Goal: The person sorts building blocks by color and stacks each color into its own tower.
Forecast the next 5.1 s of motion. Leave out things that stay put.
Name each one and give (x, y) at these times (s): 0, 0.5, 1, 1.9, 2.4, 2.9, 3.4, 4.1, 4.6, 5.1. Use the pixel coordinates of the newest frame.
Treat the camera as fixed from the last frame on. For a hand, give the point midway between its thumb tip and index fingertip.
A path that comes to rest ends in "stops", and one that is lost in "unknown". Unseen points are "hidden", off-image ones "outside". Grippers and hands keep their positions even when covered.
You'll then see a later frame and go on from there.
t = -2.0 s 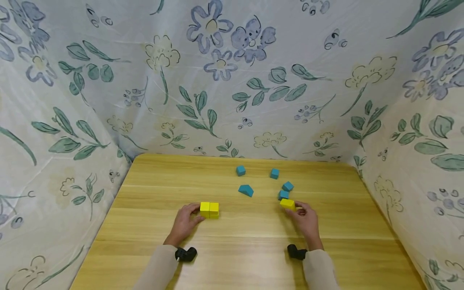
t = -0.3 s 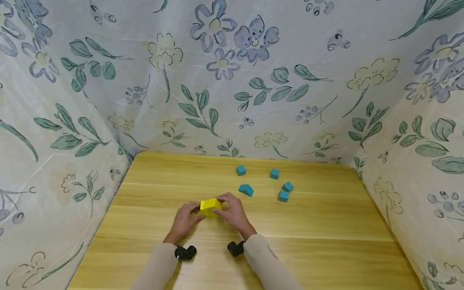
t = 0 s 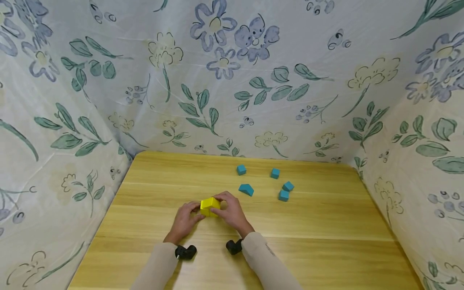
left hand: (207, 211) (207, 211) (207, 211) (213, 246) (250, 246) (269, 219) (280, 202) (286, 196) (286, 198) (281, 203)
right hand: (214, 204) (212, 203) (214, 203) (255, 219) (282, 228) (294, 219) (293, 204) (291, 197) (290, 199) (285, 205)

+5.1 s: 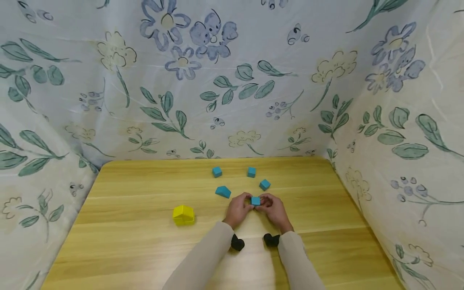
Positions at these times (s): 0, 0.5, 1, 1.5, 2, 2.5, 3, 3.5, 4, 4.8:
blue cube: (256, 201) (239, 211) (224, 219) (221, 223) stops
left hand: (257, 202) (241, 211) (225, 220) (222, 223) stops
right hand: (261, 203) (245, 212) (230, 221) (226, 224) (226, 226) (233, 222) (268, 200) (272, 186) (268, 185) (268, 188)

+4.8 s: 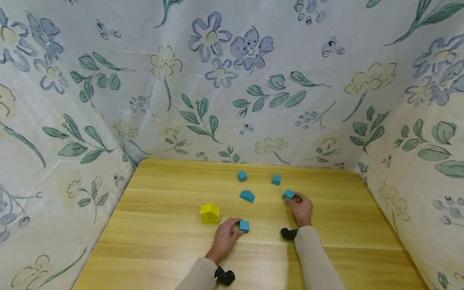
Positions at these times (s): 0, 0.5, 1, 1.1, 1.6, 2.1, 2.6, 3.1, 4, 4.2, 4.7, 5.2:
blue cube: (289, 195) (274, 213) (261, 225) (260, 226) (256, 228) stops
right hand: (293, 197) (278, 214) (265, 228) (264, 228) (260, 231) (257, 231) (257, 230) (257, 229) (257, 229) (258, 228) (282, 207) (284, 183)

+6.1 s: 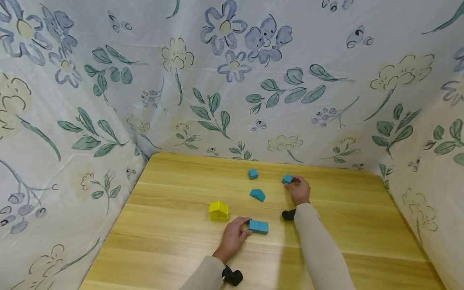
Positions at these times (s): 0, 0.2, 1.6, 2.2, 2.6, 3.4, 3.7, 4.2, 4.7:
blue cube: (287, 180) (287, 181) (269, 216) (258, 221) stops
right hand: (293, 181) (292, 183) (273, 217) (262, 223) (261, 224) (259, 227) (258, 226) (258, 226) (280, 214)

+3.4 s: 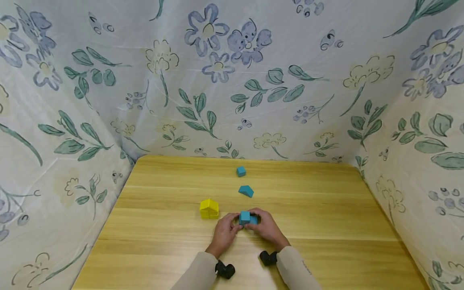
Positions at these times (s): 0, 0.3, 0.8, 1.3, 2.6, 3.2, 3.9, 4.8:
blue cube: (241, 172) (241, 172) (241, 172) (241, 172) (240, 170) (244, 172) (254, 180) (258, 211)
right hand: (248, 221) (247, 221) (247, 220) (268, 208) (242, 170) (247, 174) (256, 181) (260, 211)

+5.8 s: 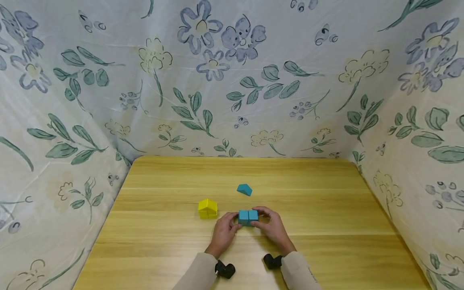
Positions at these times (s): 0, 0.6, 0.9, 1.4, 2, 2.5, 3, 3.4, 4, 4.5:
blue triangular block: (244, 188) (244, 188) (244, 188) (244, 188) (244, 188) (244, 189) (246, 188) (250, 189) (253, 197) (249, 206)
right hand: (254, 217) (256, 216) (262, 211) (269, 206) (259, 193) (250, 190) (254, 189) (257, 190) (261, 199) (256, 208)

